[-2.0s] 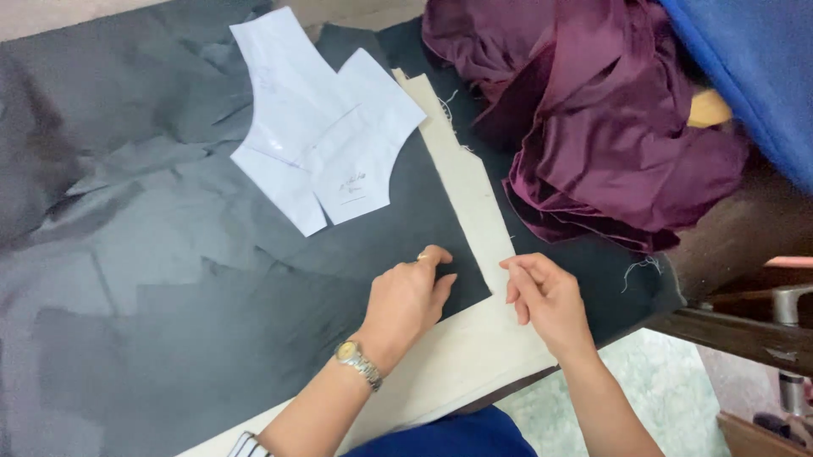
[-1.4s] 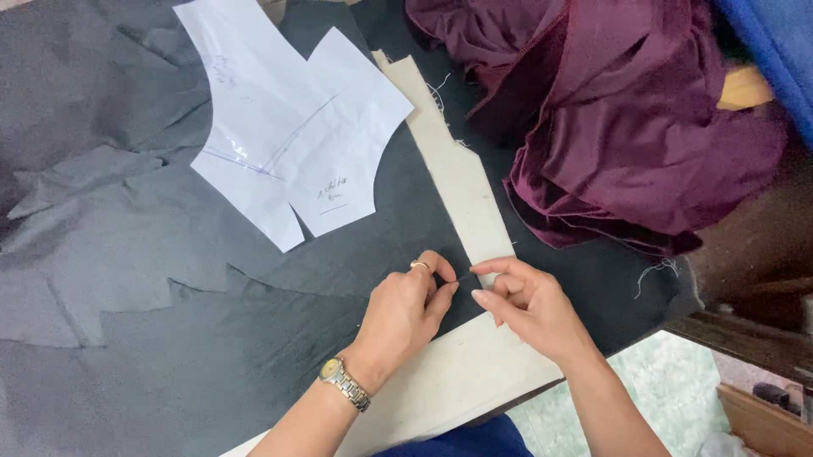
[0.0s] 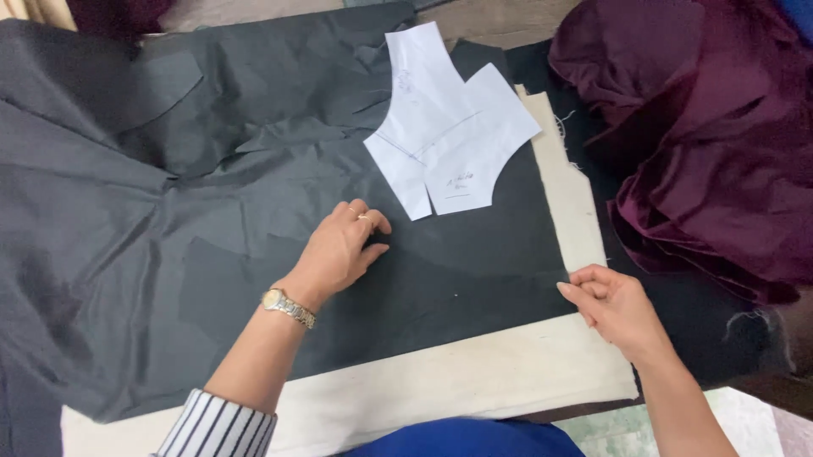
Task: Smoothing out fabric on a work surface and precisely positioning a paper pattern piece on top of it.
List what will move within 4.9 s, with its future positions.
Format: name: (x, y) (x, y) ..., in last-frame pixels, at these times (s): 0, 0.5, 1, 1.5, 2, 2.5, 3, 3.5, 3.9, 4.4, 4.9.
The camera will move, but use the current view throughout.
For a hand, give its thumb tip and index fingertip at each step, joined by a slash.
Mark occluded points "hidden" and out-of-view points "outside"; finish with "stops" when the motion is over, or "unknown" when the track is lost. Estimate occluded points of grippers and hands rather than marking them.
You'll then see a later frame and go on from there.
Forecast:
left hand: (382, 248)/(384, 232) (384, 249)/(379, 246) (384, 248)/(378, 244) (406, 299)/(406, 271) (408, 337)/(398, 286) (380, 326)/(366, 280) (374, 331)/(362, 281) (248, 311)/(218, 271) (287, 302)/(262, 259) (318, 337)/(298, 290) (221, 354)/(187, 316)
right hand: (561, 287)/(569, 296) (566, 292)/(569, 292) (566, 291)/(572, 293) (590, 269)/(594, 270) (450, 300)/(454, 248) (368, 318)/(353, 271) (373, 275)/(363, 238) (347, 310)/(339, 261) (346, 310)/(336, 262) (329, 317)/(324, 269) (400, 313)/(403, 263)

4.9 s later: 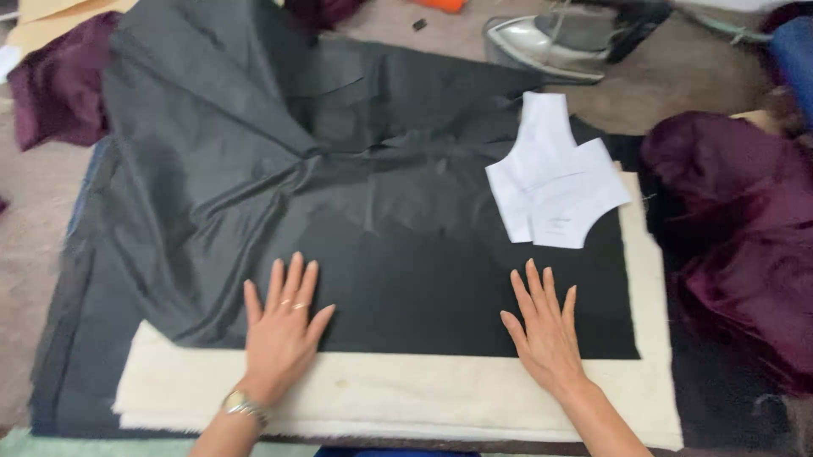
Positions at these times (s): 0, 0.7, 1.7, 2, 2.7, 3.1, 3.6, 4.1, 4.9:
white paper pattern piece: (551, 178) (551, 178) (491, 198) (421, 271) (410, 273) stops
left hand: (330, 310)/(313, 266) (299, 274)/(289, 238) (222, 292)/(227, 273) (247, 296)/(249, 276) (324, 297)/(321, 268) (240, 274)/(245, 252) (267, 279)/(274, 258) (332, 317)/(343, 292) (352, 315)/(340, 279)
right hand: (505, 314)/(513, 272) (618, 193)/(627, 197) (531, 214)/(529, 201) (457, 251)/(449, 244) (446, 252)/(441, 251) (461, 259)/(464, 258) (469, 264)/(473, 265) stops

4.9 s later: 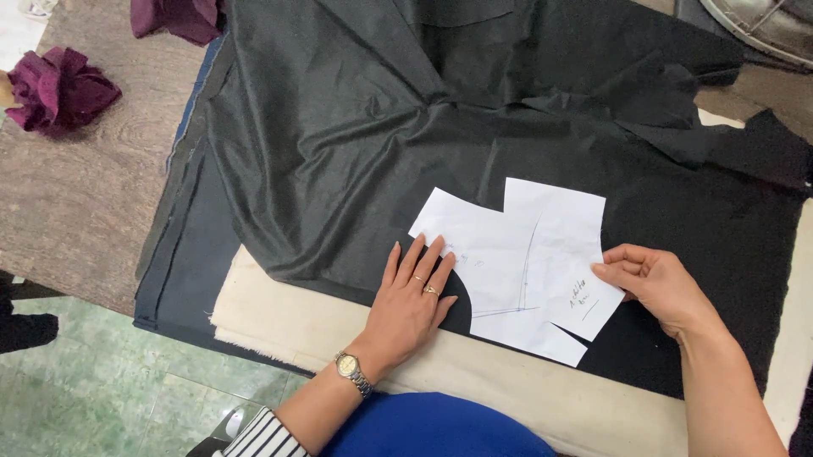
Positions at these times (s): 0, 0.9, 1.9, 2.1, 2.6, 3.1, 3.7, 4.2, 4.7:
white paper pattern piece: (520, 263) (520, 261) (520, 263) (521, 261) (526, 261) (534, 261) (556, 269) (514, 249) (534, 263)
left hand: (455, 295)/(453, 255) (454, 293)/(453, 254) (455, 291)/(450, 252) (456, 291)/(450, 251) (456, 288)/(449, 249) (457, 287)/(448, 251) (445, 283)/(443, 270) (444, 279)/(436, 245) (449, 282)/(438, 248)
right hand: (595, 269)/(599, 271) (594, 267)/(593, 271) (593, 270)/(592, 273) (596, 272)/(598, 272) (609, 278)/(602, 273) (619, 282)/(614, 276) (631, 279)/(630, 288) unknown

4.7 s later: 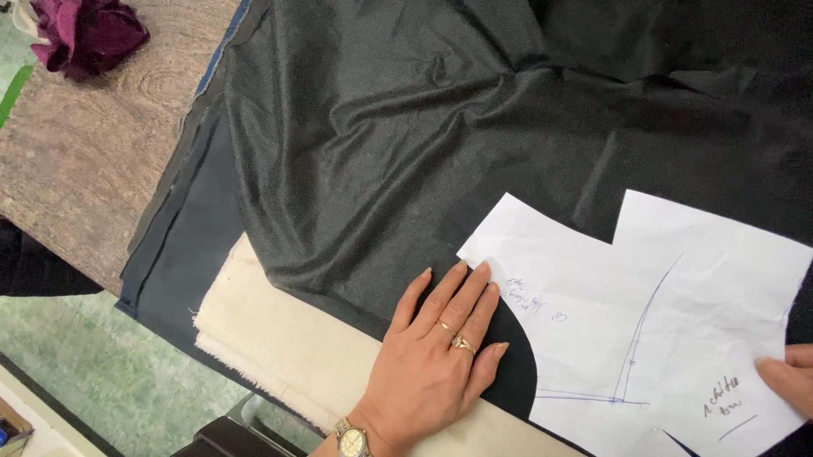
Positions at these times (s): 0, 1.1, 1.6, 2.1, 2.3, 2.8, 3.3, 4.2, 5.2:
white paper pattern piece: (635, 322) (636, 328) (635, 332) (630, 334) (633, 333) (631, 334) (633, 332) (634, 330) (648, 335)
left hand: (507, 345)/(497, 287) (509, 347)/(521, 307) (512, 350)/(517, 306) (511, 354)/(516, 303) (513, 351)/(517, 302) (516, 350)/(524, 302) (516, 352)/(520, 302) (545, 382)/(529, 304) (581, 415)/(538, 303)
right hand: (760, 363)/(749, 372) (759, 366)/(758, 356) (752, 360)/(751, 354) (752, 364)/(744, 355) (752, 361)/(745, 353) (751, 362)/(753, 356) (757, 362)/(748, 355) (756, 364)/(763, 355) (784, 381)/(798, 386)

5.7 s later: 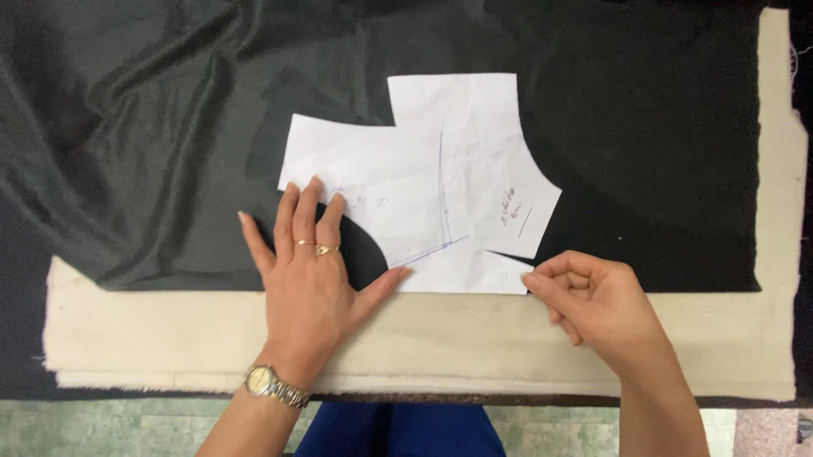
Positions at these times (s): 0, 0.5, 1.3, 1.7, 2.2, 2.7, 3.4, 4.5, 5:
left hand: (408, 268)/(337, 199) (404, 273)/(358, 205) (404, 274)/(397, 226) (407, 274)/(400, 227) (406, 274)/(399, 226) (422, 304)/(469, 273) (438, 311)/(494, 282) (386, 287)/(406, 263) (372, 276)/(389, 252)
right hand: (526, 276)/(532, 296) (508, 279)/(527, 302) (510, 273)/(527, 299) (511, 274)/(531, 300) (509, 278)/(530, 301) (509, 278)/(531, 302) (506, 277)/(527, 300) (440, 268)/(453, 247) (408, 297)/(444, 246)

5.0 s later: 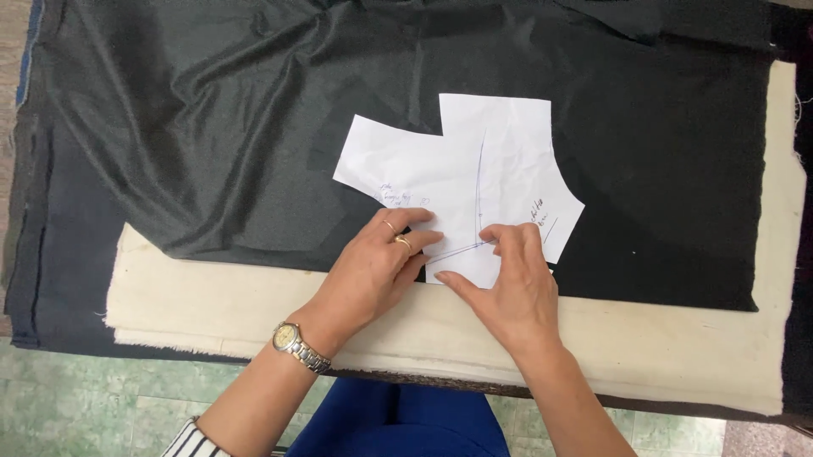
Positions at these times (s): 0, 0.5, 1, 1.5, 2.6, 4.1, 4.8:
left hand: (418, 260)/(435, 240) (369, 199)/(358, 164) (358, 173)/(334, 151) (357, 176)/(339, 174) (356, 172)/(340, 173) (427, 269)/(432, 250) (423, 273)/(433, 251)
right hand: (447, 283)/(484, 240) (441, 283)/(483, 238) (441, 282)/(484, 238) (439, 280)/(484, 238) (437, 287)/(482, 238) (442, 288)/(481, 238) (516, 248)/(489, 243)

